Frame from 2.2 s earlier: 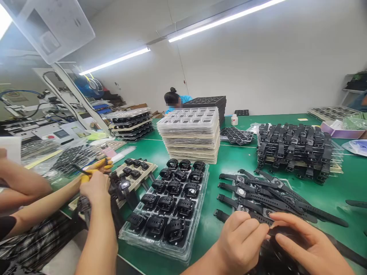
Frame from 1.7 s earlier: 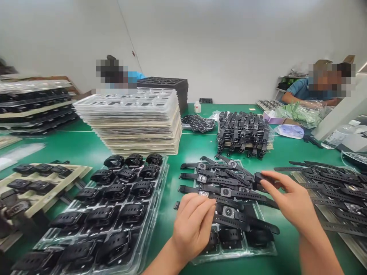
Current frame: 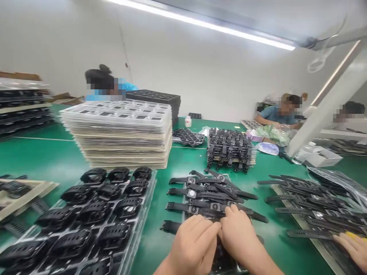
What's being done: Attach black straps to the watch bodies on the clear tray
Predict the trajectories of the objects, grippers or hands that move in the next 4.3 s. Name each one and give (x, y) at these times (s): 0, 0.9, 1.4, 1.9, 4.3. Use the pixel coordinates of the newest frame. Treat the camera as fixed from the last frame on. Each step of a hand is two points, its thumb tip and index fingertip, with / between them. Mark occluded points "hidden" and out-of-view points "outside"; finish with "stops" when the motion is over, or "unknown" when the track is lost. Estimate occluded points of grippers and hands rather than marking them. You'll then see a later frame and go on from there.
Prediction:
black smartwatch with strap: (221, 229) (262, 195) (247, 201) (233, 208) (215, 237)
right hand: (219, 224)/(222, 230) (231, 190)/(218, 202) unknown

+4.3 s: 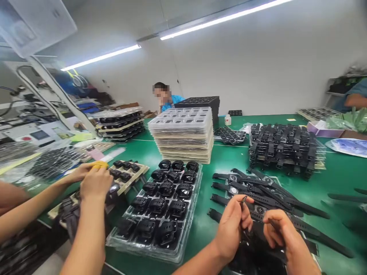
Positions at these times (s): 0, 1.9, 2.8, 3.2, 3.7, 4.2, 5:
black smartwatch with strap: (252, 229) (269, 242) (266, 230) (271, 237) (270, 234) (267, 220) (248, 215)
left hand: (240, 203)/(252, 203) (269, 230)/(265, 249) (264, 219)/(266, 239) (271, 225)/(278, 244) (272, 227)/(279, 240) (259, 227)/(267, 214) (247, 207)/(245, 203)

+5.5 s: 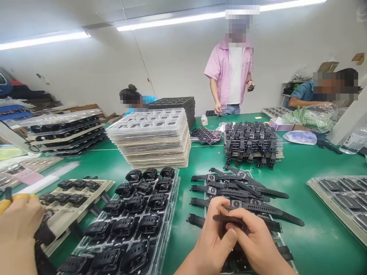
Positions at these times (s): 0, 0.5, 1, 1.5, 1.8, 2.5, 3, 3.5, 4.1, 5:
black smartwatch with strap: (229, 225) (227, 218) (231, 216) (240, 221) (236, 220) (232, 216) (234, 215) (233, 215) (234, 214) (230, 216)
left hand: (231, 229)/(229, 205) (236, 221)/(238, 211) (233, 219)/(237, 209) (234, 222)/(237, 214) (233, 221)/(235, 211) (233, 220)/(232, 207) (233, 219)/(228, 208) (231, 219)/(231, 208) (233, 221)/(233, 208) (232, 218)/(232, 207)
right hand: (228, 221)/(223, 221) (233, 215)/(221, 211) (239, 216)/(231, 198) (255, 214)/(246, 215) (246, 215)/(237, 217) (239, 215)/(230, 213) (239, 212)/(237, 206) (237, 213)/(235, 210) (239, 212)/(236, 206) (235, 216)/(231, 213)

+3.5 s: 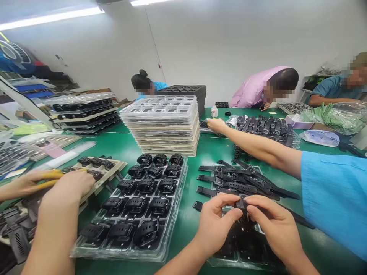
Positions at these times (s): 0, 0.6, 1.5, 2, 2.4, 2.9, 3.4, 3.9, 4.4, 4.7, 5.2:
black smartwatch with strap: (243, 208) (244, 207) (240, 209) (250, 212) (251, 212) (256, 215) (267, 195) (244, 226) hidden hidden hidden
black smartwatch with strap: hidden hidden hidden hidden hidden hidden (220, 215) (220, 215) (222, 211) (231, 185) (231, 203)
left hand: (240, 211)/(241, 201) (243, 213)/(243, 201) (242, 211)/(242, 200) (243, 212)/(247, 203) (235, 212)/(247, 205) (239, 212)/(245, 217) (226, 201)/(232, 208) (205, 190)/(211, 198) (208, 194)/(214, 202) (196, 196)/(201, 189) (221, 184)/(222, 190)
right hand: (247, 207)/(245, 204) (249, 206)/(246, 200) (245, 209)/(241, 205) (251, 196)/(242, 196) (239, 209)/(241, 204) (243, 207)/(250, 191) (262, 194)/(262, 191) (239, 223)/(236, 222) (218, 220)/(222, 217) (230, 187)/(234, 192) (238, 200)/(226, 197)

